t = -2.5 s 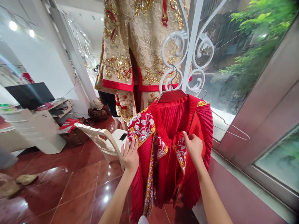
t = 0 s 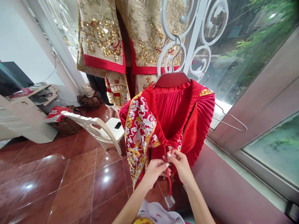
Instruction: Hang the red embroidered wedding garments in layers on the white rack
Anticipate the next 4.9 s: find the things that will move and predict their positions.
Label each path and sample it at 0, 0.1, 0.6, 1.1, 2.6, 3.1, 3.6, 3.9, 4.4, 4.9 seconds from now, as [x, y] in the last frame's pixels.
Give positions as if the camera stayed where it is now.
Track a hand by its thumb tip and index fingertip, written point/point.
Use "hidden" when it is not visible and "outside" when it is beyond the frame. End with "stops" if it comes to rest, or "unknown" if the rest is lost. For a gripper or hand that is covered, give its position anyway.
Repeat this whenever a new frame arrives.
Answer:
red pleated embroidered skirt: [166, 136] [166, 136] [164, 136] [162, 133] [167, 136] [170, 146] [167, 145] [162, 150] [155, 149] [160, 155]
left hand: [170, 163]/[170, 166] [170, 163]/[171, 164] [163, 158]/[167, 157] [169, 154]/[170, 159] [117, 196]/[117, 185] [130, 136]/[122, 139] unknown
right hand: [167, 154]/[169, 156] [166, 157]/[168, 157] [172, 163]/[176, 163] [171, 164]/[170, 164] [176, 161]/[170, 157] [209, 131]/[204, 133] [216, 101]/[211, 104] [209, 97]/[202, 97] [192, 111]/[190, 113] [177, 106]/[173, 106]

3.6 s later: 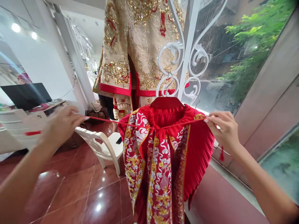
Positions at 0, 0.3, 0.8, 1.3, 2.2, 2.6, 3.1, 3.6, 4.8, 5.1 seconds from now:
red pleated embroidered skirt: [164, 162] [159, 166] [153, 166] [158, 172] [159, 169] [159, 167] [158, 169] [158, 168] [160, 170] [161, 170]
right hand: [207, 120]/[204, 122] [201, 116]/[197, 116] [187, 128]/[187, 130] [174, 123]/[171, 123] [188, 115]/[198, 122] [186, 123]/[189, 127] [175, 109]/[171, 107] [174, 112]/[169, 108] [187, 116]/[186, 118] [183, 117]/[192, 124]

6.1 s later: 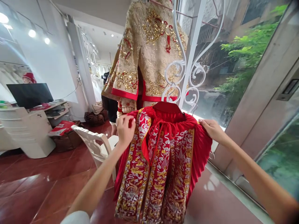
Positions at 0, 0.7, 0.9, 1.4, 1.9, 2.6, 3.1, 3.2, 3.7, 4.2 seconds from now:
red pleated embroidered skirt: [160, 163] [159, 160] [158, 159] [158, 155] [161, 154] [164, 155] [162, 153] [162, 155] [161, 157] [172, 165]
right hand: [198, 120]/[204, 129] [194, 122]/[189, 121] [193, 124]/[191, 121] [194, 118]/[188, 114] [199, 123]/[196, 128] [208, 119]/[209, 125] [205, 135]/[198, 130] [206, 127]/[201, 123] [187, 113]/[186, 118] [189, 117]/[190, 118]

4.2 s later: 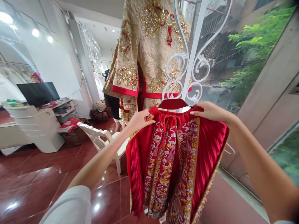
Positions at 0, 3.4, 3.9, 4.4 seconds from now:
red pleated embroidered skirt: [172, 162] [161, 137] stops
red embroidered jacket: hidden [192, 214] [164, 189] [145, 171]
left hand: [153, 120]/[149, 116] [155, 190]/[161, 175] [146, 176]/[145, 163] [138, 163]/[134, 150]

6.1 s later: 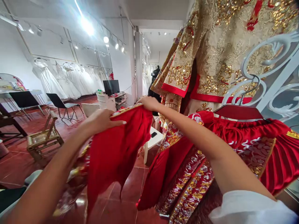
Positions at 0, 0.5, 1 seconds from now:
red embroidered jacket: [114, 152] [154, 134] hidden
left hand: [121, 121]/[111, 119] [154, 107]/[157, 104] [185, 148]/[185, 132]
right hand: [139, 108]/[135, 109] [189, 99]/[181, 103] unknown

